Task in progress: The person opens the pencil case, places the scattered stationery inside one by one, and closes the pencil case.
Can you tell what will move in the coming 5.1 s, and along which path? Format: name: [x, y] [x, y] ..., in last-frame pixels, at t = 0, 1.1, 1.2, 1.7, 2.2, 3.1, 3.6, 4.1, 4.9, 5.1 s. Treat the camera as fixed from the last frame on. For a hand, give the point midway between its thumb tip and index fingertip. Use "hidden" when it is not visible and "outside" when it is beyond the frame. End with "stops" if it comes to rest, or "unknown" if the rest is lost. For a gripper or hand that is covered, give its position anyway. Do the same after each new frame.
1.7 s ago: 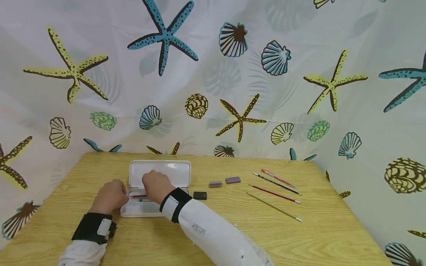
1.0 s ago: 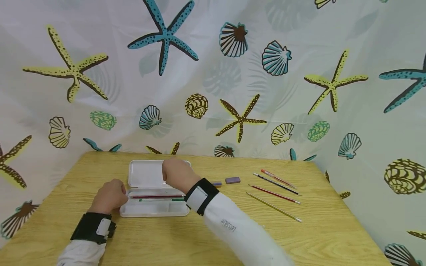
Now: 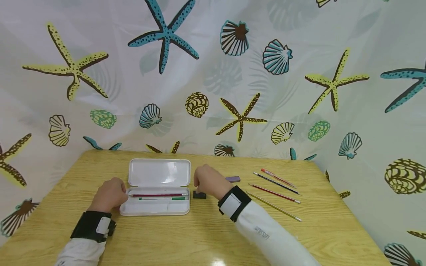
black eraser: [200, 195] [196, 194] [196, 194] [196, 194] [197, 194] [200, 183] [184, 184] [172, 199] [173, 205] [173, 206]
right hand: [199, 187] [199, 191] [199, 191] [199, 192] [200, 191] [201, 183] [187, 186] [178, 197] [179, 202] [178, 203]

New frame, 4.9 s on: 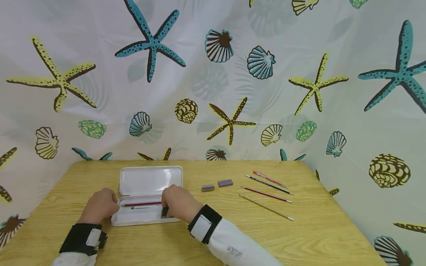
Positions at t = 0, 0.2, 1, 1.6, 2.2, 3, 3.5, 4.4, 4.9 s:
orange and blue eraser: [208, 188] [208, 188] [208, 188] hidden hidden [204, 187] [203, 188] [190, 185] [169, 196]
right hand: [171, 208] [170, 210] [171, 206] [183, 191] [203, 182] [206, 185] [206, 185] [193, 185] [174, 195]

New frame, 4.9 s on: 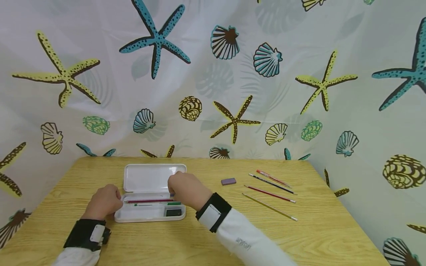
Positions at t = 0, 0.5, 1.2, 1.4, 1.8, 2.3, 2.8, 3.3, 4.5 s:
orange and blue eraser: [172, 194] [152, 206] [148, 209] [148, 210] [148, 210] [149, 212] [154, 212] stops
right hand: [177, 193] [158, 205] [153, 208] [152, 208] [152, 208] [153, 208] [160, 198] [196, 180] [224, 179]

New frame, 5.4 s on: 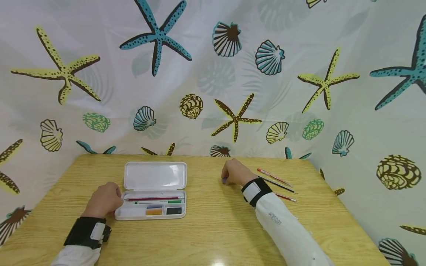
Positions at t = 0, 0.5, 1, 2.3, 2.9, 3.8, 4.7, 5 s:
purple eraser: [225, 181] [216, 178] [192, 182] [150, 196] [137, 207] [128, 209] [134, 212] [134, 212]
right hand: [224, 179] [216, 177] [195, 181] [155, 195] [143, 203] [134, 206] stops

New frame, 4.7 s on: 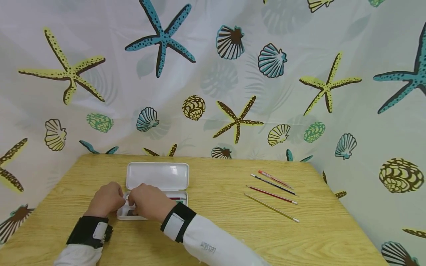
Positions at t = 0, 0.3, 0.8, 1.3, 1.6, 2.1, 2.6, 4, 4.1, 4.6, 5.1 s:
right hand: [138, 205] [139, 206] [148, 205] [167, 202] [181, 196] [201, 181] [221, 174] [252, 175] [252, 176] [254, 187] [255, 193]

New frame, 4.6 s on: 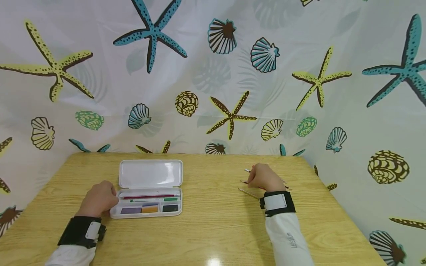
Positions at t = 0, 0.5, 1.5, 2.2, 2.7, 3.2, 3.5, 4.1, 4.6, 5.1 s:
yellow pencil: [252, 196] [252, 196] [243, 191] [237, 186] [227, 184] [209, 190] [193, 192] [155, 190] [132, 189] [128, 188]
right hand: [248, 182] [249, 188] [247, 190] [242, 185] [232, 183] [217, 186] [202, 186] [164, 181] [145, 181] [139, 183]

